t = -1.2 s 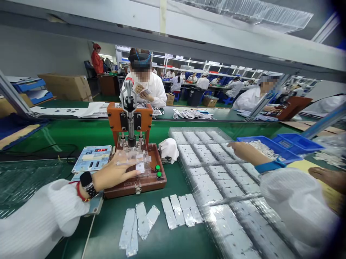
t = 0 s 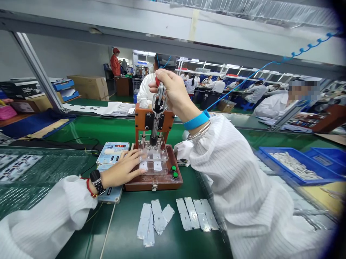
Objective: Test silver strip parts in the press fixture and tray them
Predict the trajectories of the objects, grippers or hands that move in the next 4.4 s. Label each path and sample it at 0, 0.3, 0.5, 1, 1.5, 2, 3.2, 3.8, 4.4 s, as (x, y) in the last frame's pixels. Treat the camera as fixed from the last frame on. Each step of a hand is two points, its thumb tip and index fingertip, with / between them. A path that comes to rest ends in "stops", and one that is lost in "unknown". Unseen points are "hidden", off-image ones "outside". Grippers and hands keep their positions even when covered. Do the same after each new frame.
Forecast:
red-handled press lever: (159, 80) (167, 65) (161, 134) (159, 139) (160, 139) (159, 136) (160, 126) stops
silver strip part: (144, 221) (144, 221) (144, 221) (144, 221) (144, 221) (144, 221) (138, 227) (135, 224) (140, 220)
silver strip part: (150, 232) (150, 232) (150, 232) (150, 232) (150, 232) (150, 232) (145, 227) (141, 224) (146, 219)
silver strip part: (158, 215) (158, 215) (158, 215) (158, 215) (158, 215) (158, 215) (157, 217) (150, 218) (156, 218)
silver strip part: (167, 215) (167, 215) (167, 215) (167, 215) (167, 215) (167, 215) (165, 219) (159, 223) (171, 208)
left hand: (145, 169)/(149, 157) (135, 163)/(140, 152) (122, 170)/(127, 155) (115, 195)/(123, 159) (103, 190)/(115, 157) (98, 192)/(113, 164) (146, 248)/(150, 214) (143, 241)/(146, 209) (146, 235)/(155, 212)
right hand: (155, 66)/(155, 70) (156, 81)/(156, 52) (160, 131)/(147, 127) (157, 141)/(146, 138) (158, 143)/(146, 136) (159, 143)/(145, 134) (157, 232)/(151, 203) (163, 231)/(158, 215) (192, 196)/(173, 200)

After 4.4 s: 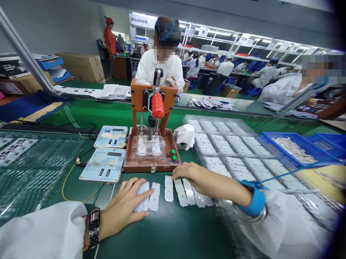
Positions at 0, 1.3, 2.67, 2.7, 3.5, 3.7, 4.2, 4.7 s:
red-handled press lever: (158, 106) (160, 114) (156, 55) stops
silver strip part: (139, 198) (142, 198) (143, 197) (143, 198) (143, 149) (151, 149) (153, 149) (148, 150)
silver strip part: (145, 197) (149, 197) (148, 197) (149, 198) (148, 148) (156, 148) stops
silver strip part: (155, 196) (162, 193) stops
silver strip part: (142, 147) (142, 147) (142, 147) (142, 147) (162, 150) (189, 147) (211, 123) (194, 116)
silver strip part: (156, 147) (156, 147) (157, 148) (157, 148) (165, 152) (192, 150) (214, 125) (197, 118)
left hand: (145, 210)/(154, 192) (149, 218)/(154, 187) (150, 219)/(156, 187) (149, 220)/(156, 188) (147, 152)/(149, 139) (156, 152)/(157, 140) (157, 152)/(161, 142) (157, 152)/(158, 141)
right hand: (191, 178)/(171, 181) (146, 121)/(141, 106) (153, 157)/(153, 151) (152, 156)/(152, 149) (157, 158)/(155, 147) (185, 156)/(183, 144) (208, 122)/(214, 120) (191, 113)/(199, 114)

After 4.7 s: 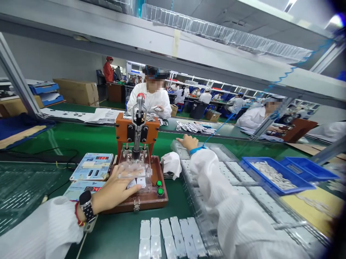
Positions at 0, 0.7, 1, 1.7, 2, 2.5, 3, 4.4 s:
red-handled press lever: (141, 97) (141, 97) (141, 97) (141, 96) (142, 93) (141, 76) (134, 156) (131, 153)
silver strip part: (181, 142) (182, 149) (177, 147) hidden hidden hidden (167, 150) hidden
silver strip part: (183, 143) (184, 150) (180, 149) hidden hidden hidden (171, 151) hidden
left hand: (141, 184)/(144, 170) (133, 187)/(135, 169) (130, 184)/(136, 168) (125, 183)/(132, 169) (124, 184)/(131, 168) (123, 182)/(129, 164) (92, 202)/(102, 168) (72, 221)/(87, 172)
right hand: (177, 139)/(185, 140) (179, 151)/(181, 150) (181, 148)/(181, 147) (142, 86)/(141, 101) (135, 80)/(137, 86) (131, 71)/(133, 53) (135, 153)/(119, 155) (130, 158)/(119, 154)

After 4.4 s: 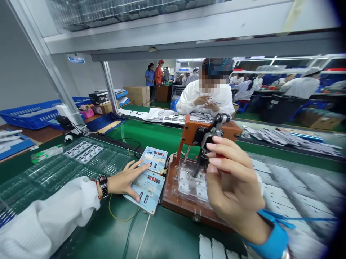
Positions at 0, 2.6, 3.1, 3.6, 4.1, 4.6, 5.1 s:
red-handled press lever: (224, 165) hidden hidden (223, 161) (219, 169) (219, 161) (218, 92)
silver strip part: hidden (86, 159) (103, 176) (131, 202) (184, 253) (165, 247) (172, 243)
silver strip part: hidden (86, 159) (103, 176) (130, 202) (182, 252) (159, 252) hidden
silver strip part: hidden (86, 159) (103, 176) (132, 203) (186, 254) (175, 249) (176, 245)
silver strip part: hidden (86, 159) (104, 176) (133, 203) (188, 254) (188, 250) (188, 250)
left hand: (140, 200)/(148, 163) (92, 156)/(91, 155) unknown

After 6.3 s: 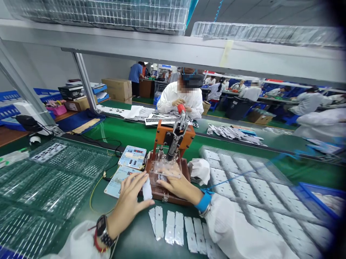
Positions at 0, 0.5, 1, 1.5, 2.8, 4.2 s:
silver strip part: (161, 175) (198, 176) (212, 156) stops
silver strip part: (171, 176) (200, 178) (216, 158) (214, 157) hidden (214, 158)
silver strip part: (147, 189) (168, 178) (169, 179) (169, 180) (169, 180) (170, 177)
silver strip part: (145, 189) (163, 178) (165, 178) (164, 179) (160, 174) (151, 169)
left hand: (150, 197)/(148, 175) (171, 186)/(172, 168) (168, 183)/(173, 171) (166, 185)/(173, 172) (167, 190)/(169, 167) (156, 166)/(152, 167)
right hand: (158, 182)/(156, 171) (194, 181)/(193, 170) (209, 158)/(217, 156) (206, 155)/(211, 163) (209, 159)/(210, 159) (173, 168)/(170, 167)

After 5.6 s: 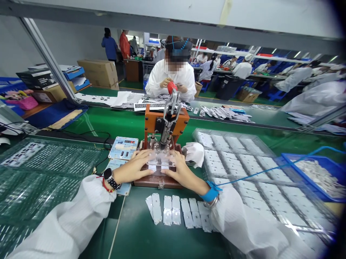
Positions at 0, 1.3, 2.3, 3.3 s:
red-handled press lever: (172, 87) (175, 81) (177, 78) (176, 138)
left hand: (154, 171)/(160, 158) (150, 167)/(157, 156) (150, 167)/(155, 156) (125, 185)/(132, 157)
right hand: (161, 171)/(160, 159) (167, 65)/(167, 61) (177, 55)/(176, 50) (148, 223)/(144, 214)

